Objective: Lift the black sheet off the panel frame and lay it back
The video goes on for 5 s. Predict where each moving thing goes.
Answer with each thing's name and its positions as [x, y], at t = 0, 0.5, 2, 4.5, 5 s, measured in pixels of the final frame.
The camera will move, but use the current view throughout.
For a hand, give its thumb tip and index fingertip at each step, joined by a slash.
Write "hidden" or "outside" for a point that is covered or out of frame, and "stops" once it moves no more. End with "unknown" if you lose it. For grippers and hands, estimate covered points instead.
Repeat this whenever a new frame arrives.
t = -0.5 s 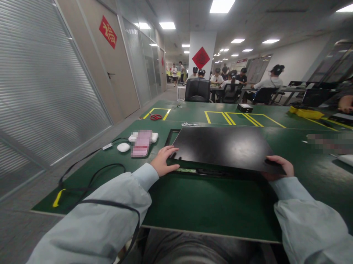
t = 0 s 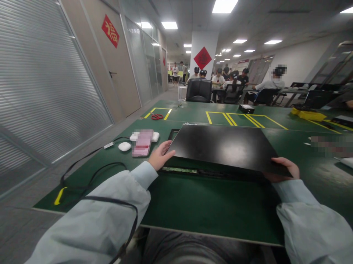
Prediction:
black glossy sheet: [223, 147] [211, 148] [206, 145] [209, 147] [208, 148]
left hand: [176, 152]/[173, 142] [160, 142]/[162, 140] [168, 146]/[166, 137] [173, 149]/[175, 140] [172, 150]/[173, 142]
right hand: [270, 158]/[273, 155] [261, 159]/[261, 158] [259, 157]/[263, 150] [260, 157]/[259, 153] unknown

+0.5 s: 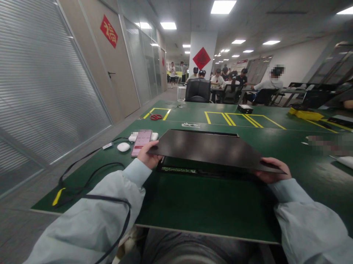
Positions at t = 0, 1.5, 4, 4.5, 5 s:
left hand: [159, 142]/[161, 140] [167, 146]/[165, 137] [172, 149]/[173, 140] [171, 150]/[172, 143] [171, 151]/[172, 143]
right hand: [259, 158]/[259, 157] [257, 156]/[261, 149] [258, 157]/[258, 153] unknown

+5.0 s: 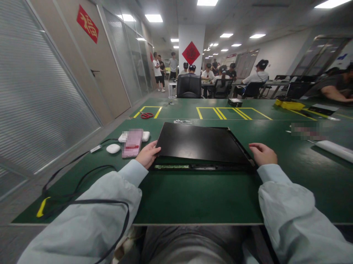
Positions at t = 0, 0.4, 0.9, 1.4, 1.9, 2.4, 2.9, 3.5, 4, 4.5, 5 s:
left hand: [163, 149]/[163, 141] [164, 150]/[164, 141] [162, 149]/[162, 141] [162, 156]/[161, 151] [163, 156]/[163, 147] [166, 156]/[163, 151] [163, 155]/[161, 150] [163, 155]/[161, 148] [163, 165]/[164, 151] [162, 163]/[168, 154] [162, 163]/[168, 156]
right hand: [250, 148]/[248, 147] [243, 154]/[241, 152] stops

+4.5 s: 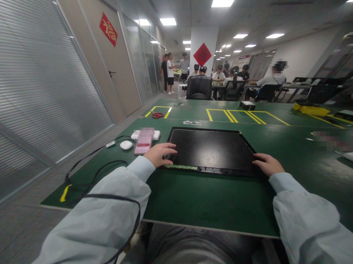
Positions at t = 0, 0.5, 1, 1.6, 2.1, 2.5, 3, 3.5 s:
left hand: [171, 163]/[176, 154] [171, 162]/[177, 156] [172, 163]/[175, 153] [172, 162]/[176, 155] [172, 162]/[176, 156] [171, 155]/[171, 145] [166, 154]/[170, 143] [167, 149]/[163, 137]

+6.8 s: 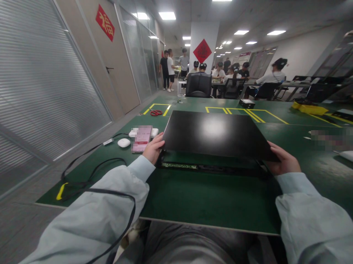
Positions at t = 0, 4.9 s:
black glossy sheet: [214, 134] [236, 137]

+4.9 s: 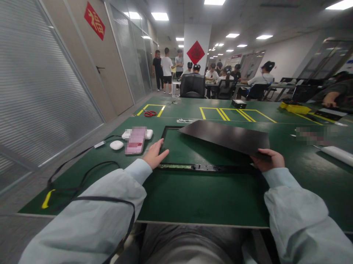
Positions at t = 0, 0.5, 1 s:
black glossy sheet: [229, 136] [217, 135] [205, 141]
left hand: [167, 151]/[165, 140] [154, 135]/[161, 138] [154, 141]/[155, 136]
right hand: [258, 151]/[260, 140] [262, 151]/[259, 141] [253, 146]/[247, 143]

